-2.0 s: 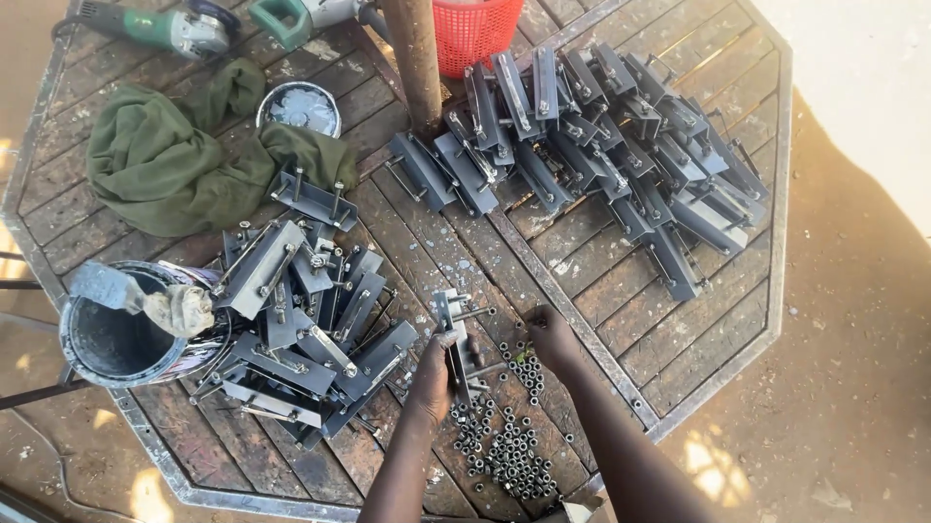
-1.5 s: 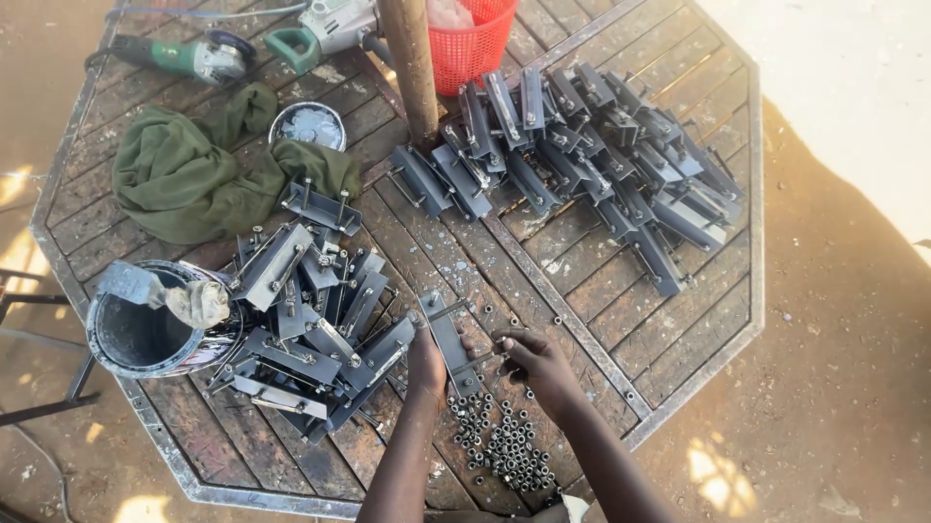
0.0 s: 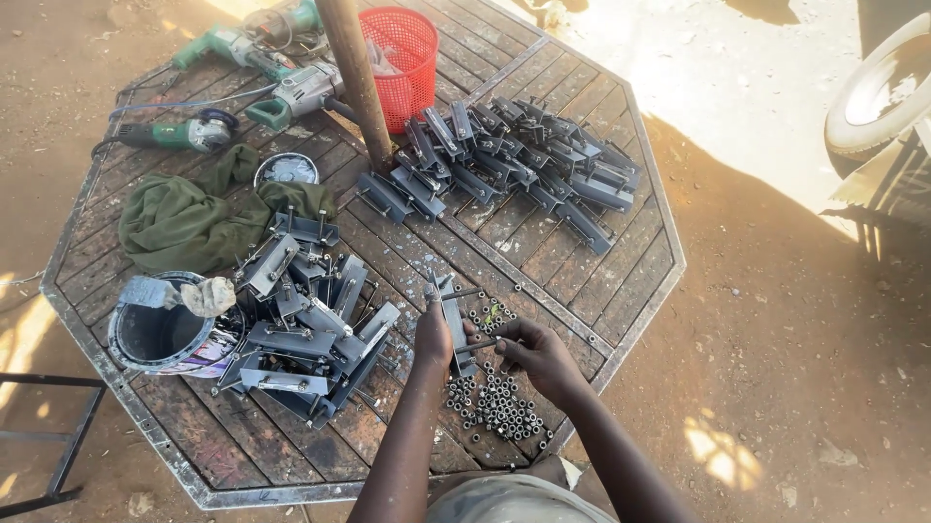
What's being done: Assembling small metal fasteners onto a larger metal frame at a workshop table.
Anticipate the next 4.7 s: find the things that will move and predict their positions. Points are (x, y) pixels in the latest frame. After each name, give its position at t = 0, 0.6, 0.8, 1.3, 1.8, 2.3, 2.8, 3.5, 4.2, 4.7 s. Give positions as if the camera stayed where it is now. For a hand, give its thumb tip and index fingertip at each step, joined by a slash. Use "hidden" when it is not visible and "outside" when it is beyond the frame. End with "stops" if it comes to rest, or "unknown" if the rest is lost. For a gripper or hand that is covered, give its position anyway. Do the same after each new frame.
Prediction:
grey metal angle bracket with bolts: (454, 325) (447, 327) (448, 328) (444, 330) (438, 334) (433, 332) (429, 345) (436, 369) (474, 379) (486, 406)
small steel hex nut: (498, 340) (491, 340) (492, 340) (482, 343) (475, 342) (469, 344) (463, 355) hidden hidden hidden
small steel hex nut: hidden hidden hidden hidden hidden hidden hidden hidden (544, 368) (516, 374)
left hand: (436, 295)/(467, 314) (431, 293)/(460, 314) (433, 296)/(460, 314) (430, 303)/(456, 318) (424, 305)/(451, 319) (414, 307)/(444, 320) (408, 320)/(438, 330) (420, 341)/(442, 351) (452, 360)/(480, 362) (451, 394)/(485, 384)
right hand: (496, 343)/(492, 335) (487, 338)/(488, 330) (491, 330)/(488, 349) (477, 340)/(478, 338) (474, 330)/(477, 360) (487, 366)/(492, 362) (526, 400)/(516, 388) (526, 397)/(526, 395) (546, 365)/(541, 355) (522, 366)/(509, 364)

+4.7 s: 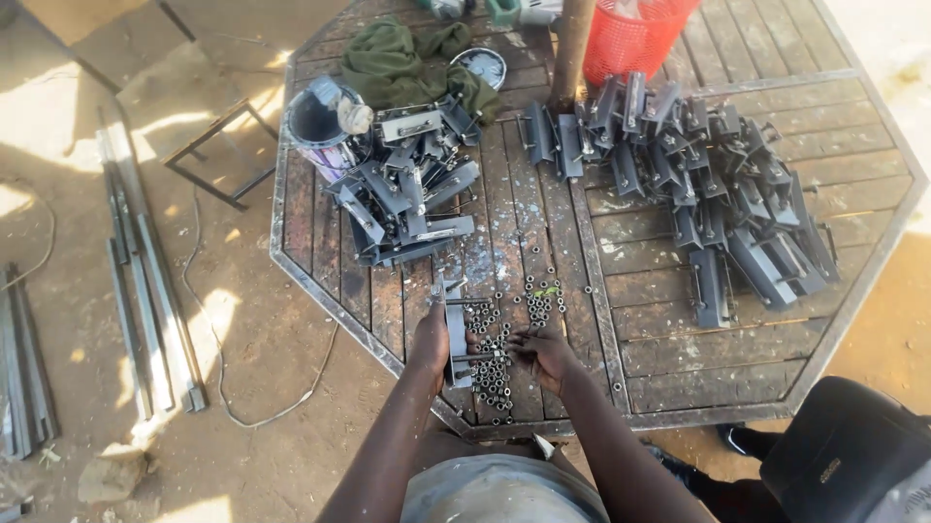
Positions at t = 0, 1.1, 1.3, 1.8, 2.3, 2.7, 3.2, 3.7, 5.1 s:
grey metal angle bracket with bolts: (457, 334) (512, 320) (527, 326) (515, 327) (519, 332) (524, 334) (514, 328) (522, 325) (524, 327)
small steel hex nut: (512, 341) (568, 304) (575, 304) (557, 302) (559, 306) (564, 310) (551, 301) (562, 300) (558, 304)
left hand: (438, 302)/(470, 318) (495, 287)/(528, 312) (504, 303)/(526, 320) (504, 295)/(531, 318) (507, 297)/(536, 322) (518, 296)/(543, 325) (503, 294)/(530, 320) (502, 295)/(523, 316) (514, 293)/(544, 321)
right hand: (522, 340)/(513, 330) (571, 305)/(561, 298) (577, 306)/(574, 299) (555, 306)/(561, 305) (557, 313)/(560, 297) (569, 299)/(560, 316) (550, 306)/(549, 295) (570, 282)/(554, 315) (553, 308)/(552, 305)

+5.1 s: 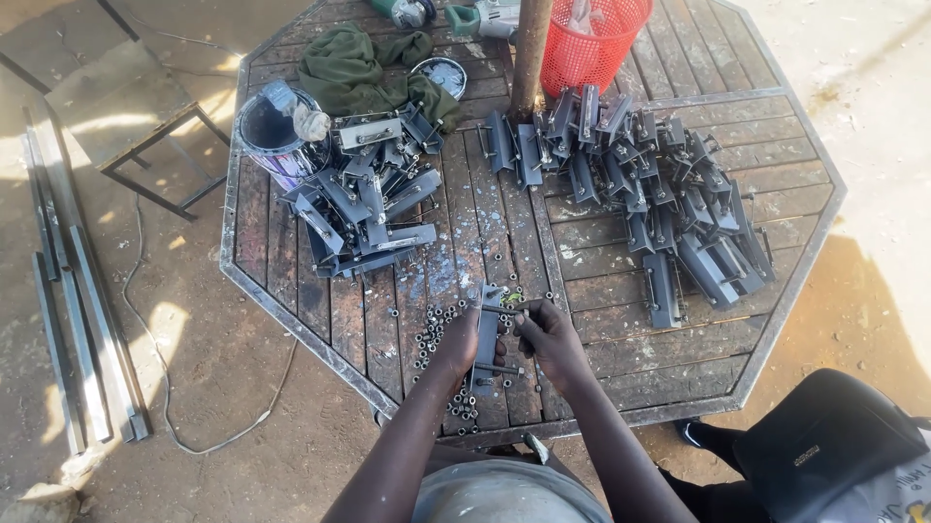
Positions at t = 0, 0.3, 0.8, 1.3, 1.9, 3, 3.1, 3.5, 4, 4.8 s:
small steel hex nut: (521, 314) (526, 316) (523, 308) (526, 310) (543, 319) hidden hidden hidden hidden hidden
small steel hex nut: hidden hidden (641, 222) (567, 284) (542, 291) (523, 296) (525, 294) stops
left hand: (477, 304)/(507, 331) (482, 307)/(506, 333) (478, 300)/(504, 324) (484, 298)/(508, 325) (509, 311)/(523, 329) (506, 313)/(520, 335) (508, 311)/(518, 331) (505, 302)/(514, 327) (506, 307)/(518, 330) (509, 309)/(522, 329)
right hand: (516, 317)/(515, 315) (533, 309)/(520, 315) (645, 203)/(652, 166) (566, 283)/(560, 273) (543, 303)/(538, 282) (534, 298)/(539, 295) (534, 294)/(545, 303) (536, 301)/(533, 285) (539, 293)/(543, 298) (527, 299)/(538, 292)

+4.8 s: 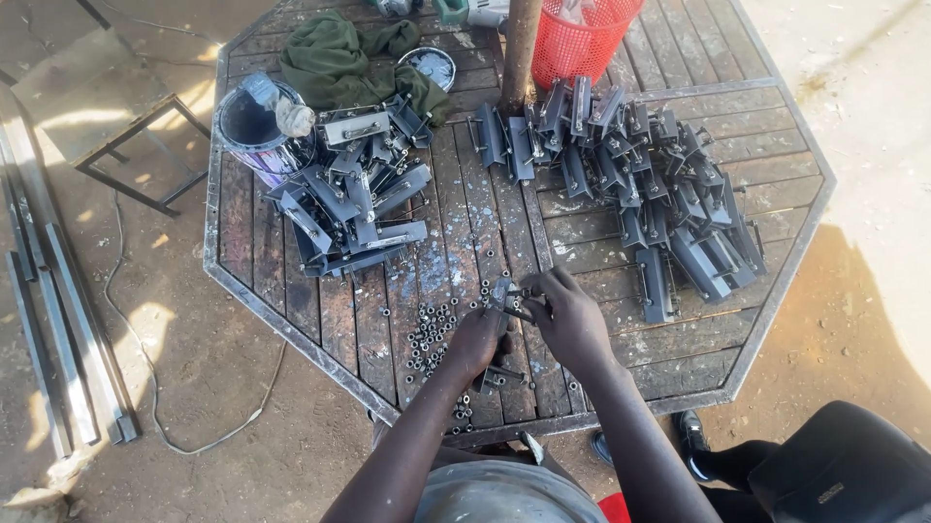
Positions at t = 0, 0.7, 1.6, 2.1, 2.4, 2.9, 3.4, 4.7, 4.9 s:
grey metal angle bracket with bolts: (496, 331) (488, 320) (440, 301) (439, 283) (444, 279) (437, 304) (441, 306) (450, 331) (447, 332)
small steel hex nut: hidden hidden hidden hidden hidden hidden (486, 321) (476, 378) (476, 373)
left hand: (502, 310)/(516, 330) (498, 308)/(505, 328) (437, 267)/(452, 289) (431, 255)/(452, 274) (428, 257)/(449, 270) (421, 275)/(446, 286) (420, 294)/(438, 302) (436, 311)/(450, 322) (437, 311)/(449, 321)
right hand: (521, 302)/(532, 294) (523, 282)/(529, 287) (517, 317)/(525, 307) (513, 301)/(523, 296) (526, 305)/(530, 304) (529, 319)/(533, 311) (493, 335)/(489, 315) (488, 385)/(478, 373) (483, 378)/(477, 368)

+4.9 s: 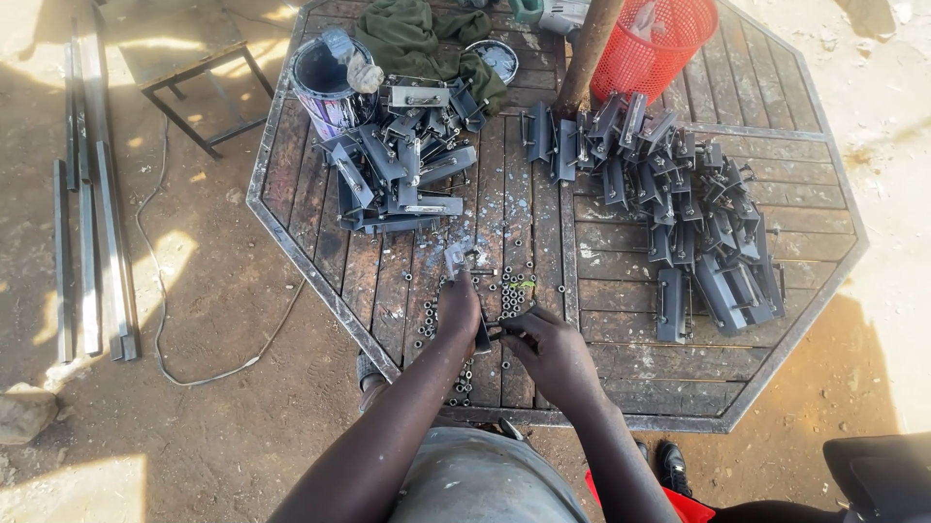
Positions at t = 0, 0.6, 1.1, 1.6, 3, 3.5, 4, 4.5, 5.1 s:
grey metal angle bracket with bolts: (470, 299) (473, 293) (476, 291) (479, 286) (473, 288) (464, 265) (469, 152) (457, 143) (457, 143)
grey metal angle bracket with bolts: (566, 150) (566, 150) (566, 150) (566, 150) (566, 150) (566, 150) (566, 150) (570, 142) (562, 176)
small steel hex nut: (500, 330) (509, 316) (509, 313) (513, 308) (499, 307) (485, 272) hidden hidden hidden
left hand: (466, 277)/(473, 291) (464, 263)/(476, 282) (471, 259)/(481, 276) (475, 256)/(486, 273) (470, 258)/(482, 276) (460, 232)/(474, 251) (471, 125)/(459, 141) (501, 155)/(494, 152) (512, 192)/(512, 199)
right hand: (507, 336)/(502, 325) (512, 325)/(506, 308) (510, 319)/(512, 317) (516, 320)/(517, 310) (501, 302)/(518, 329) (489, 276)/(490, 281) (475, 146)/(478, 124) (548, 146)/(554, 143) (568, 182)/(561, 184)

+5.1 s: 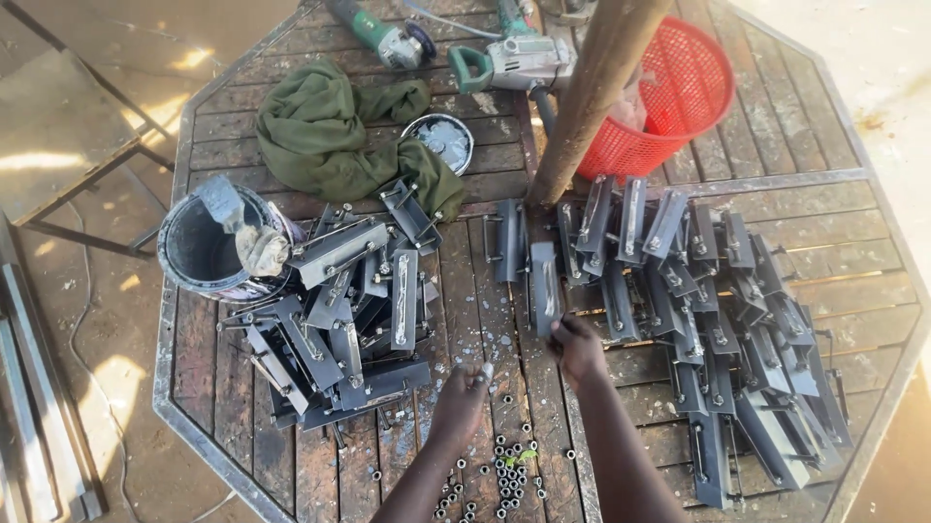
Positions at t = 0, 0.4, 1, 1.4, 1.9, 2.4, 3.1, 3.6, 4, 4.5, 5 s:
grey metal angle bracket with bolts: (545, 291) (497, 388) (437, 482) (442, 506) (458, 517) (437, 520) (435, 505) (430, 522) outside stops
left hand: (485, 376)/(487, 375) (521, 388)/(507, 392) (452, 479)/(441, 465) (446, 507)/(446, 489) (445, 515)/(472, 518) outside outside outside outside outside outside
right hand: (555, 325)/(548, 324) (520, 450)/(513, 434) (536, 493)/(530, 478) (535, 485)/(534, 475) outside outside outside outside outside outside outside

